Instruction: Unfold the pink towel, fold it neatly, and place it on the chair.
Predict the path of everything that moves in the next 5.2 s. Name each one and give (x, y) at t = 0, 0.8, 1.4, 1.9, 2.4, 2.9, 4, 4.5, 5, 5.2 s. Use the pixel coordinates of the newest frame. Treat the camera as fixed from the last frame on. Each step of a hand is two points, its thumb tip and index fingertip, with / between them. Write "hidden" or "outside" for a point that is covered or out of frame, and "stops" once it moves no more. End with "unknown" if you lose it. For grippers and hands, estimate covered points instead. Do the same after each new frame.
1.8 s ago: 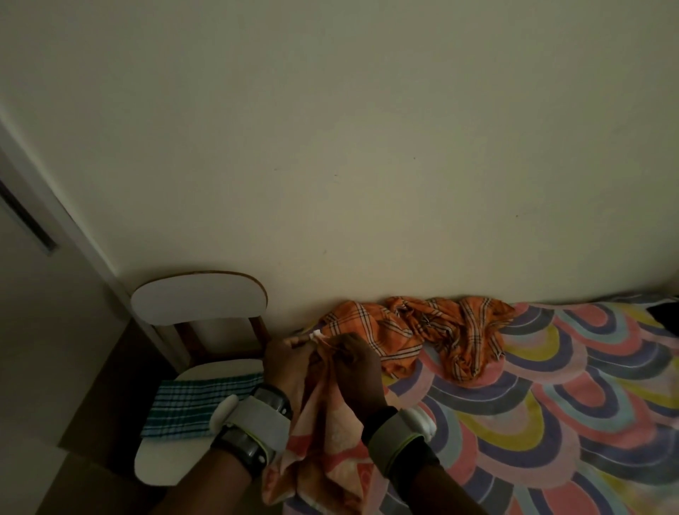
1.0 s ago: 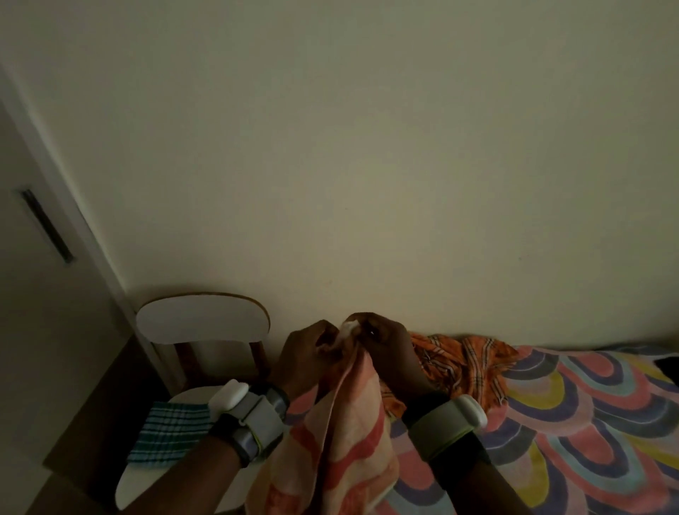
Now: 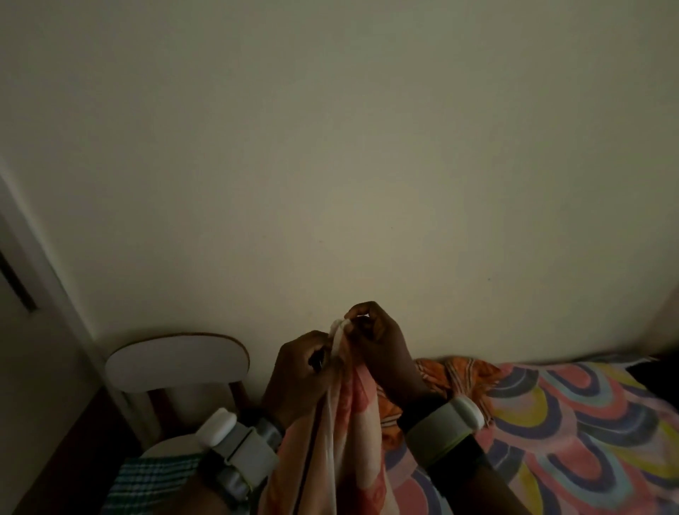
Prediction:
pink striped towel: (337, 441) (325, 480) (349, 450) (347, 443) (344, 451) (320, 496) (323, 468) (307, 489) (313, 492) (314, 492)
left hand: (343, 353)/(344, 352) (336, 349)/(326, 334) (324, 397)/(326, 393) (319, 393)/(321, 399) (294, 450)/(298, 447) (304, 417)/(300, 426) (305, 389)/(296, 371) (297, 385)/(300, 371) (301, 384)/(301, 380) (298, 385)/(300, 374)
right hand: (350, 325)/(345, 320) (341, 342)/(329, 342) (355, 310)/(346, 302) (361, 308)/(353, 304) (392, 298)/(377, 288) (318, 423)/(308, 403) (326, 368)/(324, 363) (312, 392)/(307, 382) (314, 389)/(309, 385) (312, 384)/(307, 388)

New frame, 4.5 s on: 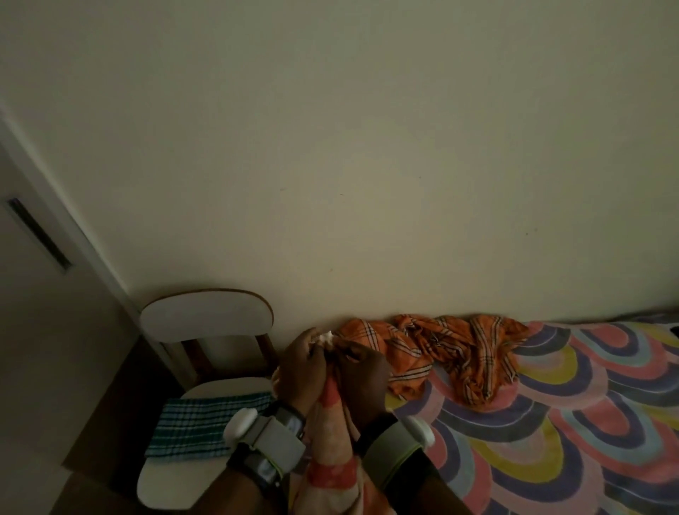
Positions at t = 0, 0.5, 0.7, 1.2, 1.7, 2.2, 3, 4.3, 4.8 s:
pink striped towel: (331, 441) (337, 444) (338, 445) (346, 439) (357, 393) (367, 384) (366, 400) outside (393, 484)
left hand: (319, 342)/(322, 328) (323, 341)/(324, 338) (320, 343)/(323, 331) (320, 348)/(324, 328) (315, 388)/(296, 382) (269, 354)/(267, 342) (251, 352)/(241, 358) (244, 470)/(241, 462) (249, 363)/(263, 374)
right hand: (335, 350)/(329, 340) (337, 346)/(331, 343) (334, 342)/(330, 346) (352, 344)/(341, 331) (375, 279)/(364, 272) (423, 279)/(413, 268) (444, 289)/(425, 280) (508, 362)/(487, 341) (470, 318)/(453, 305)

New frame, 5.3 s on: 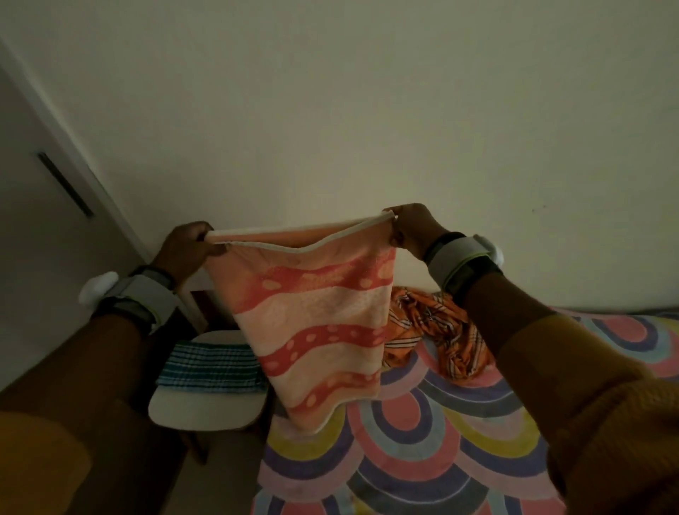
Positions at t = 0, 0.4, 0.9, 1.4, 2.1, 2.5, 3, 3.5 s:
pink striped towel: (313, 319) (281, 321) outside outside (262, 371) (286, 390) (265, 338) (334, 506)
left hand: (225, 251)/(218, 248) (177, 300)/(176, 271) outside outside (154, 303)/(161, 300) (182, 271)/(187, 280) (164, 277)/(171, 268) outside/(223, 497)
right hand: (394, 221)/(383, 211) (404, 263)/(381, 245) outside outside (408, 291)/(386, 251) (371, 244)/(355, 236) (377, 242)/(360, 229) (450, 457)/(431, 456)

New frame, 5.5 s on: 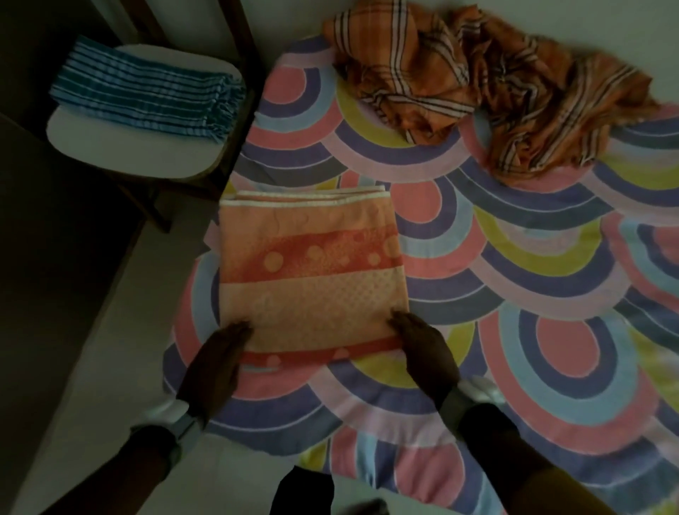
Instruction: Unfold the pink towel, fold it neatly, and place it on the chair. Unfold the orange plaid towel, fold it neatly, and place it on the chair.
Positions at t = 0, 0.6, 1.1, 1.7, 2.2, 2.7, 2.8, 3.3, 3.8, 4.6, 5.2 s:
pink striped towel: (311, 278) (310, 237) (303, 228) (304, 235) (308, 234) (131, 54) (100, 15) (142, 81) (128, 75) stops
orange plaid towel: (401, 72) (401, 72) (401, 72) (401, 72) (401, 72) (401, 72) (401, 72) (401, 72) (401, 72) (401, 72) (397, 16)
left hand: (243, 346)/(249, 327) (222, 202)/(223, 206) (222, 199)/(205, 190) (238, 239)/(202, 235) (251, 239)/(237, 247) (21, 40)/(28, 44) (15, 12)/outside (82, 71)/(73, 80) (138, 78)/(144, 75) (330, 100)/(334, 85) outside
right hand: (409, 345)/(389, 316) (389, 196)/(389, 200) (382, 187)/(391, 180) (378, 225)/(401, 210) (368, 241)/(367, 251) (217, 68)/(233, 79) (171, 12)/(208, 41) (175, 99)/(205, 115) (150, 97)/(168, 80) (402, 116)/(426, 91) outside

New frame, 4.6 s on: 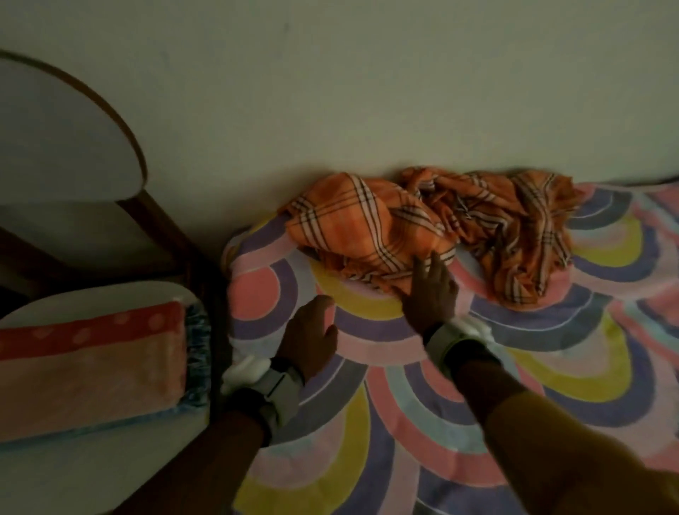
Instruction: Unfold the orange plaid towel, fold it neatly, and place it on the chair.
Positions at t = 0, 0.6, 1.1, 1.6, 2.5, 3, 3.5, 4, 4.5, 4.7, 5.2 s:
orange plaid towel: (369, 228) (416, 248) (175, 404) hidden hidden hidden hidden hidden hidden hidden hidden
left hand: (338, 321)/(330, 296) (400, 245)/(426, 209) unknown
right hand: (405, 290)/(419, 258) (547, 184)/(517, 201) unknown

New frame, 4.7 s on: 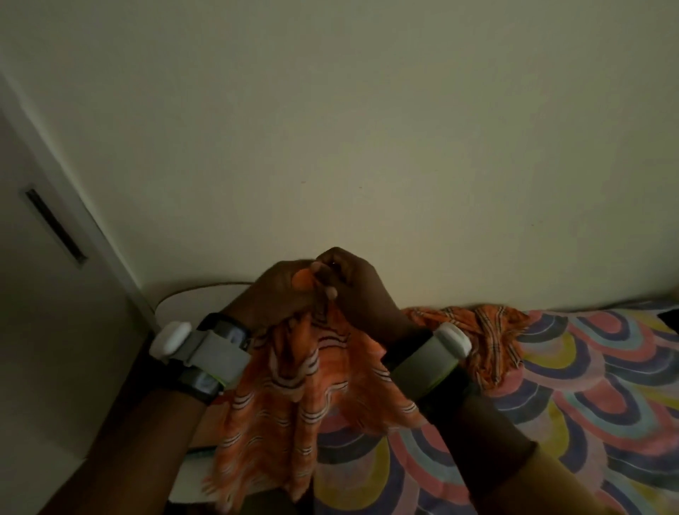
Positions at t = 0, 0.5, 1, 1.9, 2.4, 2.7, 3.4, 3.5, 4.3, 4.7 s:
orange plaid towel: (302, 382) (308, 372) (318, 411) (311, 385) (317, 419) (334, 413) (340, 411) (338, 410) (345, 405) (329, 423)
left hand: (336, 291)/(327, 290) (259, 268)/(236, 275) (345, 330)/(352, 314) (247, 279)/(235, 293) (351, 358)/(358, 337) (348, 349)/(336, 356) (337, 337)/(323, 344) (336, 335)/(321, 343) (345, 355)/(327, 335) (331, 334)/(326, 315)
right hand: (316, 263)/(314, 273) (409, 352)/(410, 346) (342, 321)/(343, 316) (413, 367)/(422, 375) (344, 350)/(336, 347) (356, 361)/(356, 367) (364, 355)/(363, 341) (368, 353)/(366, 339) (398, 313)/(389, 319) (315, 387)/(310, 363)

